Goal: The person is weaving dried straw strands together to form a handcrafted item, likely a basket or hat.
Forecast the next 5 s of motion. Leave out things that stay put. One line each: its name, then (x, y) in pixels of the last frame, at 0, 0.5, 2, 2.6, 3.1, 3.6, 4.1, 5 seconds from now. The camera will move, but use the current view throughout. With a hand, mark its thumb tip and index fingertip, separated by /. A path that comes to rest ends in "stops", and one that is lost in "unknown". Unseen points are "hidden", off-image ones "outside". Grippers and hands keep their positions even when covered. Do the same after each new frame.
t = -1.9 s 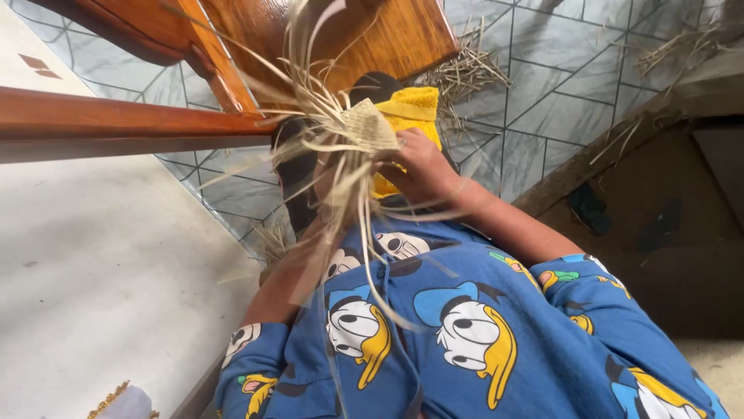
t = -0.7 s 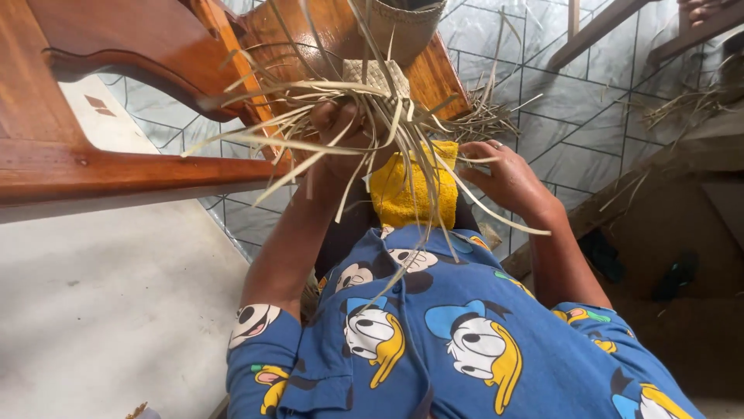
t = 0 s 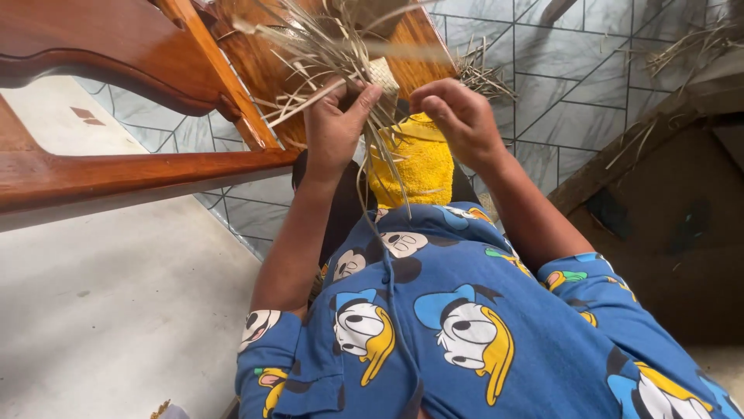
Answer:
partly woven straw piece with loose strands: (366, 77) (342, 67) (289, 137) (344, 97) (354, 102) (332, 135) (320, 134) (332, 113)
left hand: (379, 89)/(374, 97) (354, 72)/(347, 73) (314, 152)/(305, 157) (349, 109)/(346, 104) (390, 115)/(381, 110) (345, 146)/(345, 146) (331, 145)/(333, 144) (337, 113)/(341, 121)
right hand: (425, 101)/(413, 101) (341, 145)/(351, 117) (479, 170)/(480, 142) (402, 115)/(405, 96) (370, 178)/(374, 174) (367, 62)/(370, 64) (326, 39)/(324, 40) (349, 130)/(358, 126)

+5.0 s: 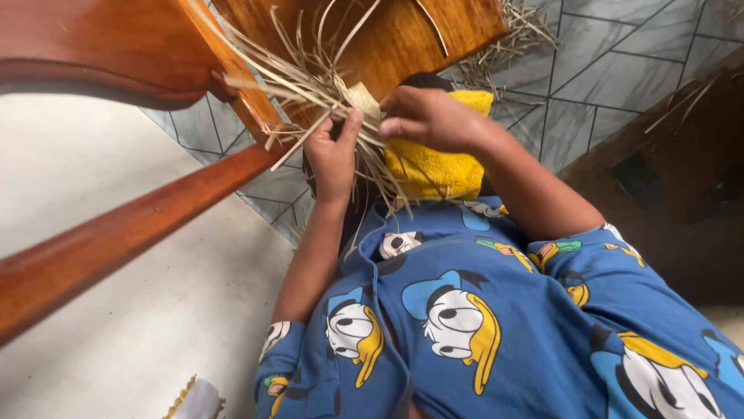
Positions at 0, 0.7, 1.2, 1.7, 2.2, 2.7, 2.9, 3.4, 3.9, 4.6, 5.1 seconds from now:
partly woven straw piece with loose strands: (355, 107) (420, 130) (424, 135) (418, 140) (418, 140) (416, 130) (410, 128) stops
left hand: (361, 109)/(365, 116) (434, 144)/(426, 139) (428, 154)/(427, 144) (413, 165)/(418, 146) (417, 164)/(420, 142) (333, 176)/(353, 152) (372, 209)/(408, 199) (411, 153)/(411, 130) (418, 144)/(414, 136) (416, 148)/(419, 140) (411, 148)/(418, 138)
right hand: (376, 131)/(385, 120) (451, 159)/(453, 152) (431, 158)/(459, 166) (424, 173)/(436, 175) (413, 180)/(431, 184) (423, 170)/(425, 173) (415, 170)/(426, 172) (409, 164)/(424, 167) (444, 169)/(448, 165) (427, 142)/(423, 137) (423, 138)/(423, 132)

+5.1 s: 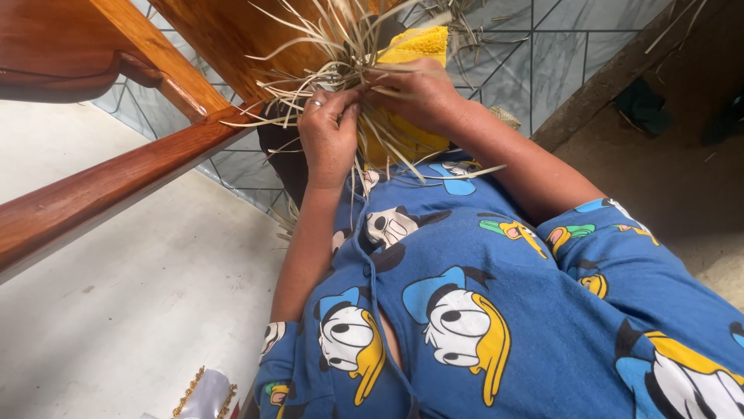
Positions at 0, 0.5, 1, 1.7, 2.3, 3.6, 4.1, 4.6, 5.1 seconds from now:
partly woven straw piece with loose strands: (351, 77) (353, 84) (353, 85) (359, 77) (351, 78) (352, 71) (365, 69) (360, 78) (356, 79)
left hand: (356, 106)/(360, 94) (363, 99)/(360, 90) (354, 97)/(360, 88) (359, 93)/(361, 84) (342, 127)/(345, 111) (374, 91)/(369, 89) (375, 87)/(372, 88) (374, 92)/(364, 91) (370, 109)/(360, 92)
right hand: (368, 93)/(368, 86) (382, 115)/(394, 115) (393, 100)/(392, 96) (369, 99)/(363, 93) (363, 90)/(359, 88) (357, 93)/(366, 78) (392, 80)/(400, 46) (336, 201)/(325, 205) (378, 100)/(375, 97)

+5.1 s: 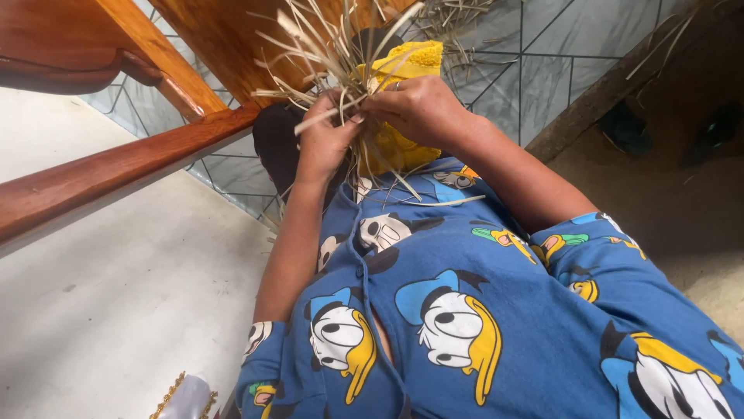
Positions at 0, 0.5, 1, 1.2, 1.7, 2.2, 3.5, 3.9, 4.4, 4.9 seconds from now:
partly woven straw piece with loose strands: (353, 88) (357, 81) (358, 89) (359, 96) (368, 84) (364, 99) (373, 95) (370, 93) (376, 96) (377, 102)
left hand: (366, 117)/(357, 100) (365, 114)/(365, 105) (338, 93)/(338, 91) (279, 67)/(280, 61) (362, 88)/(367, 93) (179, 38)/(177, 8) (376, 117)/(379, 110) (377, 115)/(388, 106) (376, 117)/(379, 114) (376, 124)/(365, 119)
right hand: (374, 109)/(371, 106) (370, 104)/(376, 102) (385, 102)/(388, 104) (392, 104)/(393, 112) (382, 102)/(389, 108) (387, 108)/(387, 110) (390, 109)/(387, 104) (392, 102)/(388, 94) (398, 108)/(404, 107) (392, 123)/(402, 126)

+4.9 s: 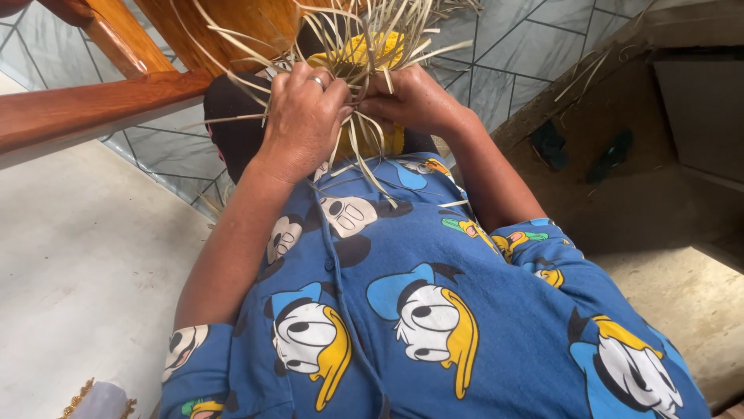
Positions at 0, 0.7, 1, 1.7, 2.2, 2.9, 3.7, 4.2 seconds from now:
left hand: (347, 108)/(336, 100) (346, 111)/(334, 108) (344, 115)/(330, 109) (331, 103)/(343, 104) (349, 114)/(354, 107) (354, 107)/(357, 101) (357, 108)/(359, 106) (353, 105)/(352, 107)
right hand: (364, 108)/(374, 112) (354, 112)/(356, 107) (352, 112)/(353, 106) (371, 98)/(368, 105) (372, 103)/(366, 93) (360, 99)/(368, 100) (358, 90)/(367, 90) (359, 114)/(365, 115)

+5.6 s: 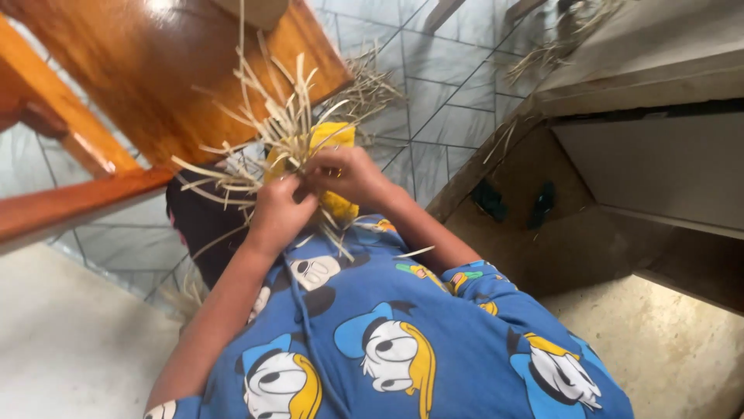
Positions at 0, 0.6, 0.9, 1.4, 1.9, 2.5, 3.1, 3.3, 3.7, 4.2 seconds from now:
partly woven straw piece with loose strands: (293, 163) (298, 166) (302, 162) (305, 171) (305, 172) (311, 169) stops
left hand: (317, 193)/(307, 192) (319, 187)/(317, 188) (319, 185)/(316, 185) (319, 186)/(320, 186) (310, 183)/(312, 181) (319, 182)/(321, 176) (316, 173)/(317, 173) (313, 172)/(317, 173) (294, 182)/(304, 182) (313, 179)/(309, 184)
right hand: (310, 179)/(305, 173) (308, 181)/(309, 172) (316, 183)/(316, 177) (327, 200)/(325, 199) (322, 189)/(328, 182) (325, 187)/(326, 191) (322, 177)/(325, 184) (323, 180)/(324, 184) (329, 185)/(330, 191) (329, 182)/(328, 178)

